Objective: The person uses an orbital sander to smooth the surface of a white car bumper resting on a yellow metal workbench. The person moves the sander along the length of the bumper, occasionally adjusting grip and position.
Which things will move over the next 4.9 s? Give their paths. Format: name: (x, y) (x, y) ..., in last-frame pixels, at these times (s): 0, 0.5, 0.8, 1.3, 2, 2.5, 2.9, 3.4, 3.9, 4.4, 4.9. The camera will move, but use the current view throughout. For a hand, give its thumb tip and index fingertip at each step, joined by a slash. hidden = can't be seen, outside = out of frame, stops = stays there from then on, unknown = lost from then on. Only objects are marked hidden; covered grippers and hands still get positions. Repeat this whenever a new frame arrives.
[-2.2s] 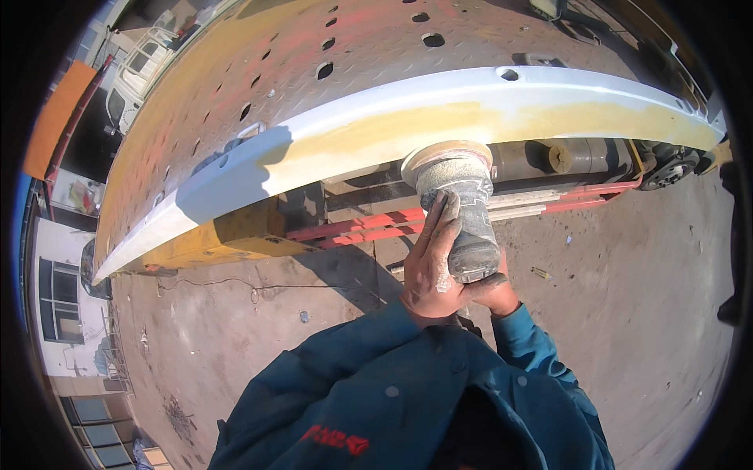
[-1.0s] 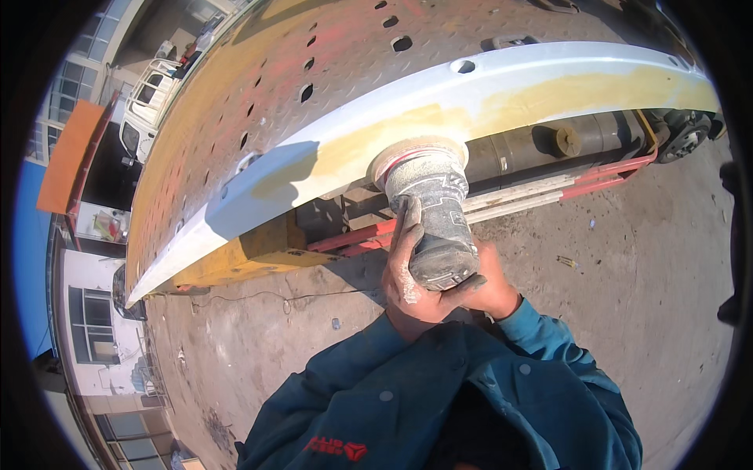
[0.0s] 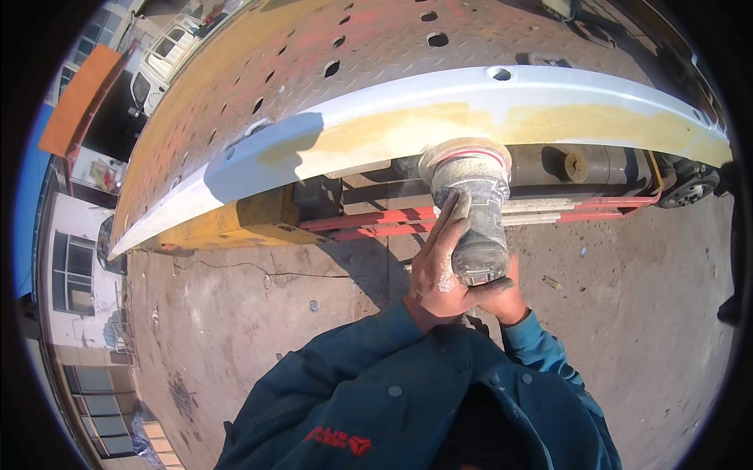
dusty gray orbital sander: (473, 209) (473, 212) (477, 208) (476, 201) (472, 192) (464, 193) (448, 197) (433, 187) (419, 186) (399, 197) (390, 207)
left hand: (506, 285)/(465, 216) (508, 286)/(466, 216) (512, 287)/(472, 213) (515, 286)/(468, 208) (515, 280)/(463, 195) (507, 279)/(452, 194) (492, 281)/(434, 201) (476, 285)/(410, 199) (465, 284)/(391, 202) (437, 283)/(367, 210) (421, 281)/(357, 223)
right hand: (458, 276)/(461, 250) (458, 277)/(462, 252) (460, 275)/(464, 250) (458, 271)/(462, 243) (453, 262)/(457, 233) (448, 263)/(450, 236) (439, 269)/(442, 239) (423, 267)/(428, 235) (411, 267)/(415, 231) (398, 263)/(406, 217) (388, 272)/(401, 218)

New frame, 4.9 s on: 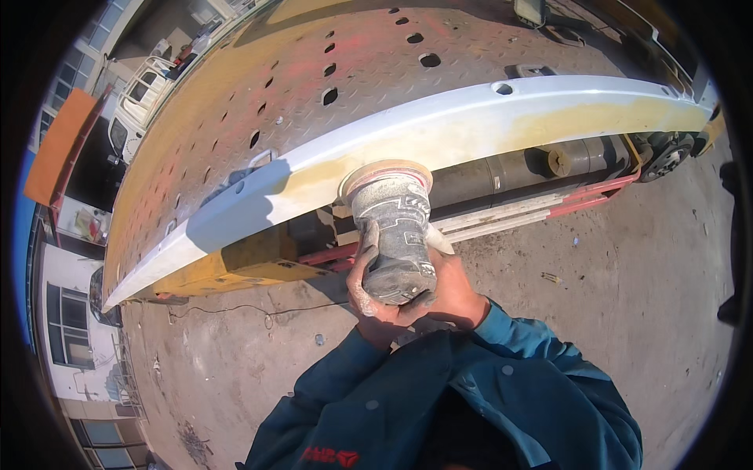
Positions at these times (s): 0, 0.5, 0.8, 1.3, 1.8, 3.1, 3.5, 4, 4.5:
dusty gray orbital sander: (393, 230) (477, 211) (485, 215) (486, 210) (464, 205) (392, 209) (384, 211) (352, 230) (345, 239)
left hand: (434, 296)/(366, 251) (520, 285)/(484, 221) (528, 281)/(495, 222) (530, 281)/(489, 218) (510, 286)/(459, 217) (439, 294)/(362, 223) (427, 293)/(351, 228) (401, 302)/(324, 242) (383, 312)/(312, 253)
right hand: (399, 294)/(404, 240) (463, 277)/(466, 251) (470, 281)/(473, 256) (473, 277)/(474, 253) (453, 280)/(459, 238) (397, 283)/(400, 253) (391, 286)/(391, 259) (367, 294)/(366, 267) (362, 300)/(360, 267)

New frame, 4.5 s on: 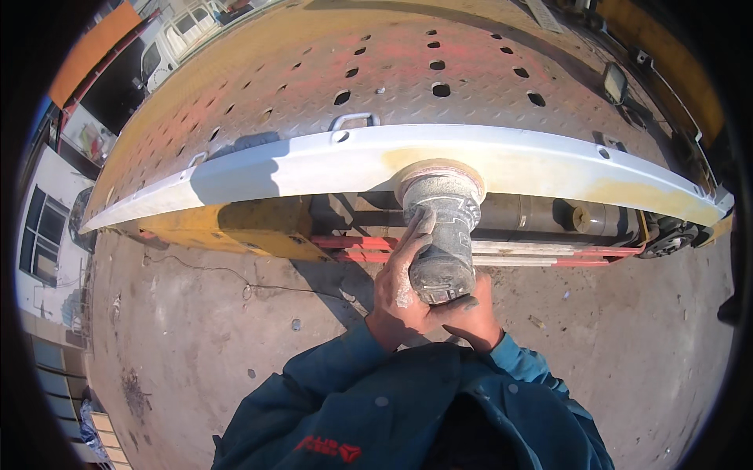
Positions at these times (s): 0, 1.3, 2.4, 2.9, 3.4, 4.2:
dusty gray orbital sander: (441, 229) (416, 216) (387, 213) (366, 214) (370, 225) (426, 226)
left hand: (474, 308)/(424, 232) (443, 295)/(386, 225) (409, 298)/(347, 231) (395, 292)/(327, 235) (394, 300)/(332, 242) (444, 305)/(397, 241)
right hand: (426, 294)/(432, 261) (400, 288)/(412, 246) (377, 295)/(391, 238) (370, 289)/(382, 237) (380, 288)/(391, 249) (417, 289)/(433, 240)

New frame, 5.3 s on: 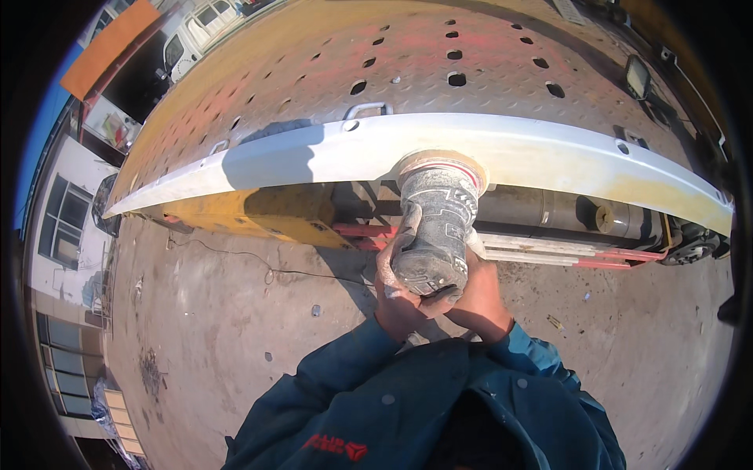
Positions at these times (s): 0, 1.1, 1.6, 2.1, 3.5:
dusty gray orbital sander: (437, 221) (409, 193) (518, 230) (428, 224) (576, 240)
left hand: (454, 297)/(399, 231) (426, 286)/(353, 214) (534, 309)/(508, 238) (453, 301)/(401, 237) (506, 199)/(503, 135)
right hand: (424, 284)/(441, 235) (417, 273)/(433, 231) (494, 286)/(505, 258) (426, 287)/(439, 240) (537, 279)/(544, 273)

